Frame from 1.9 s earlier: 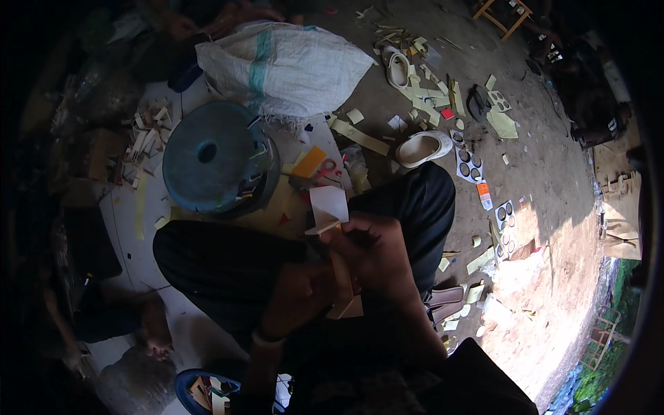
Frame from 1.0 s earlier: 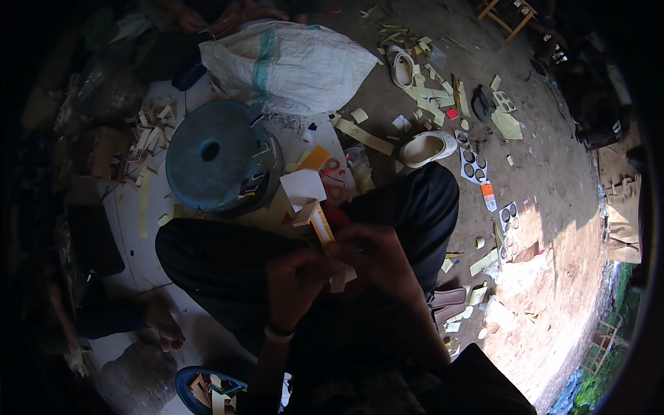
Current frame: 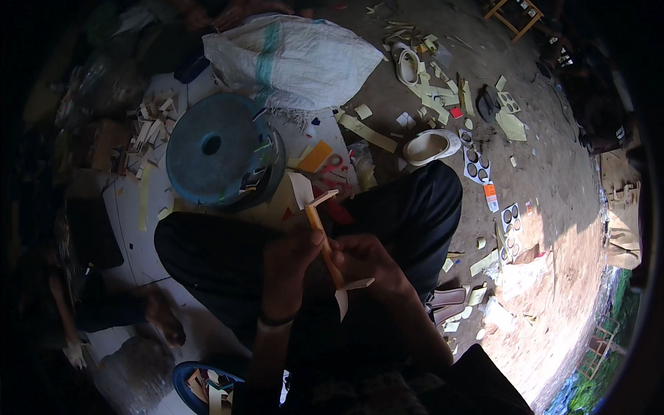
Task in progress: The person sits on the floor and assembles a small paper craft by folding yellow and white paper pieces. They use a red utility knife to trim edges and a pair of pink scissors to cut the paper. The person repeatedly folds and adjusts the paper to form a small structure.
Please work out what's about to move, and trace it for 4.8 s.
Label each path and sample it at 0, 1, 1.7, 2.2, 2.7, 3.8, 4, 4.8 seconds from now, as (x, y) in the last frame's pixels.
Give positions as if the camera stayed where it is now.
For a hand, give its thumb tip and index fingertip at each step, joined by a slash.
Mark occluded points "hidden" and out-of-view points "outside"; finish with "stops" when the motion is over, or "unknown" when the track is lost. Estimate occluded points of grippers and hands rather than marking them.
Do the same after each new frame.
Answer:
wooden craft piece with yellow BISMILLAH sticker: (327, 249) (314, 221) (300, 218) (312, 213) (304, 219) (300, 226) stops
left hand: (318, 237)/(330, 238) (299, 220)/(305, 208) (285, 220)/(283, 210) (315, 223)/(301, 201) (311, 227)/(290, 198) (301, 233)/(294, 202) stops
right hand: (332, 255)/(322, 254) (340, 236)/(337, 227) (364, 231)/(364, 233) (369, 226)/(366, 228) (362, 232)/(363, 226) (349, 223)/(346, 221) stops

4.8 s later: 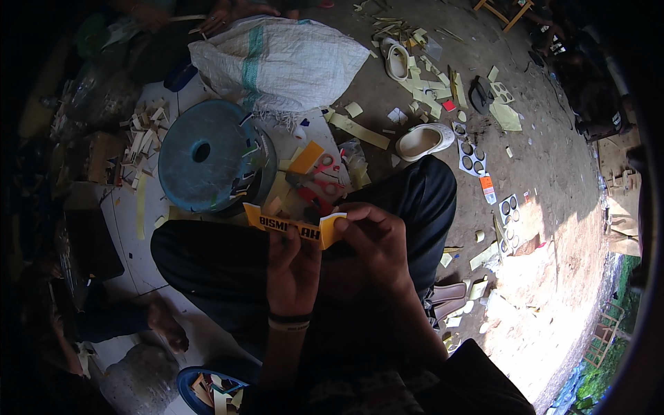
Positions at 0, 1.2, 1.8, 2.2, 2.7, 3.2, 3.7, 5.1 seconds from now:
wooden craft piece with yellow BISMILLAH sticker: (290, 227) (282, 245) (283, 264) (285, 273) (285, 279) (299, 253) (284, 265) (277, 266)
left hand: (288, 234)/(286, 209) (330, 263)/(311, 232) (306, 285)/(305, 256) (329, 289)/(308, 256) (315, 292)/(308, 262) (307, 277)/(311, 242) (305, 311)/(308, 276) (313, 333)/(300, 284)
right hand: (339, 222)/(338, 217) (343, 240)/(345, 234) (345, 259)/(349, 253) (344, 258)/(347, 254) (340, 265)/(344, 260) (338, 259)/(346, 252) (338, 299)/(348, 288) (341, 305)/(389, 268)

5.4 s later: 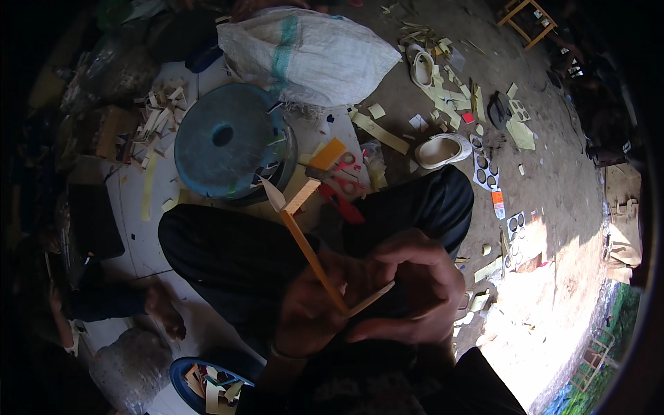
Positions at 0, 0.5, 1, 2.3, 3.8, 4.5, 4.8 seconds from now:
wooden craft piece with yellow BISMILLAH sticker: (315, 264) (315, 264) (313, 264) (346, 273) (365, 269) (359, 268) (359, 267)
left hand: (345, 323)/(334, 273) (348, 314)/(336, 267) (341, 306)/(334, 246) (351, 262)/(353, 252) (372, 266)/(370, 249) (363, 269)/(360, 251) (364, 268)/(364, 253)
right hand: (351, 321)/(382, 263) (358, 299)/(363, 271) (362, 286)/(358, 262) (375, 268)/(370, 211) (371, 254)/(379, 240) (372, 253)/(390, 211) (371, 251)/(397, 211)

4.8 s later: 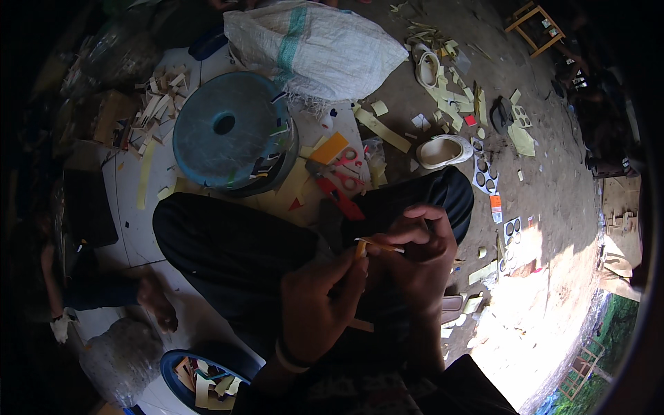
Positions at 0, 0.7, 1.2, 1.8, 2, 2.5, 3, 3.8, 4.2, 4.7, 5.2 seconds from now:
wooden craft piece with yellow BISMILLAH sticker: (359, 265) (353, 279) (329, 288) (320, 295) (323, 294) (330, 292) (333, 292) (248, 285) (256, 280) (262, 273) (268, 241)
pink-handled scissors: (341, 167) (341, 167) (341, 167) (341, 167) (341, 167) (341, 167) (341, 167) (341, 167) (328, 173) (338, 173) (362, 209)
left hand: (364, 266)/(365, 250) (354, 271)/(351, 234) (348, 260)/(343, 239) (344, 265)/(338, 241) (347, 266)/(341, 242) (352, 263)/(346, 237) (351, 260)/(347, 238) (273, 266)/(264, 252) (283, 262)/(269, 252) (296, 264)/(282, 248) (260, 247)/(286, 216)
right hand: (372, 249)/(400, 209) (368, 241)/(373, 223) (354, 248)/(357, 229) (357, 255)/(360, 236) (359, 256)/(362, 238) (364, 253)/(368, 236) (369, 253)/(366, 241) (344, 184)/(338, 166) (346, 185)/(345, 170) (363, 186)/(365, 173) (376, 220)/(374, 194)

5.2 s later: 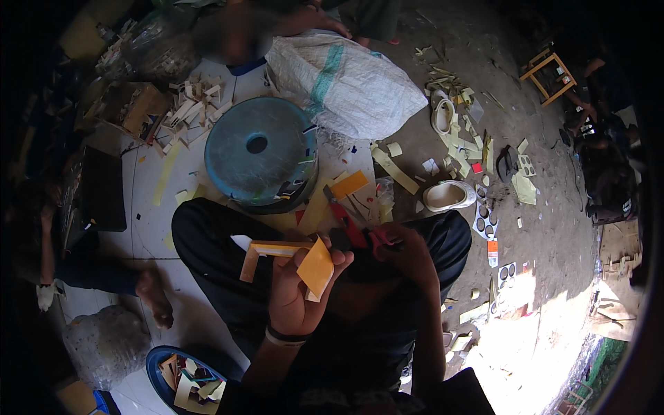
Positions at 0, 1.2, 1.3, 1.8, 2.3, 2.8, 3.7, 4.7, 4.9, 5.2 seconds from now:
wooden craft piece with yellow BISMILLAH sticker: (290, 254) (324, 254) (325, 254) (328, 256) (326, 256) (331, 255) (310, 249) (285, 253) (274, 251) (272, 253)
pink-handled scissors: (376, 238) (367, 302) (368, 302) (368, 301) (363, 302) (363, 301) (429, 237) (359, 230) (379, 213) (356, 206)
left hand: (283, 258)/(309, 235) (306, 302)/(335, 287) (299, 299)/(336, 287) (289, 297)/(337, 288) (314, 300)/(335, 287) (317, 296)/(341, 287) (329, 283)/(335, 264) (316, 263)/(309, 247) (304, 262)/(297, 245) (299, 264)/(293, 248)
right hand: (380, 252)/(381, 229) (375, 304)/(360, 283) (375, 304)/(360, 282) (367, 302)/(357, 284) (355, 318)/(352, 288) (356, 313)/(353, 289) (368, 255)/(389, 235) (360, 256)/(351, 226) (367, 238)/(372, 207) (365, 213)/(369, 199)

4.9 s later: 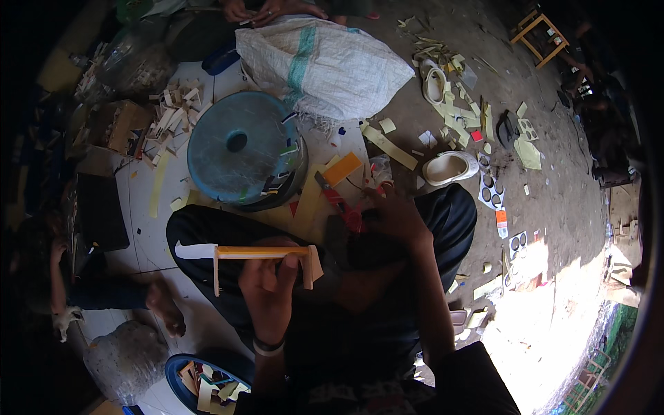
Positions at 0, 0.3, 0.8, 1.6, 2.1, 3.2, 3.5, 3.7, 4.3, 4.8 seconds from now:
wooden craft piece with yellow BISMILLAH sticker: (264, 252) (262, 254) (260, 254) (261, 260) (295, 299) (387, 255) (388, 261) (385, 266) (386, 274) (385, 273)
pink-handled scissors: (371, 197) (347, 192) (362, 187) stops
left hand: (295, 259)/(286, 242) (290, 263)/(284, 246) (290, 263)/(284, 246) (289, 257)/(283, 245) (301, 256)/(295, 242) (331, 282)/(328, 273) (334, 289)/(331, 282) (331, 293)/(329, 286) (332, 297)/(328, 293) (331, 293)/(330, 284)
right hand: (367, 222)/(369, 189) (362, 196)/(365, 180) (294, 175)/(298, 163) (297, 168)/(303, 162) (338, 257)/(352, 237) (393, 255)/(381, 234) (371, 274)/(372, 249) (369, 281)/(371, 256) (368, 285)/(372, 264) (366, 282)/(370, 262)

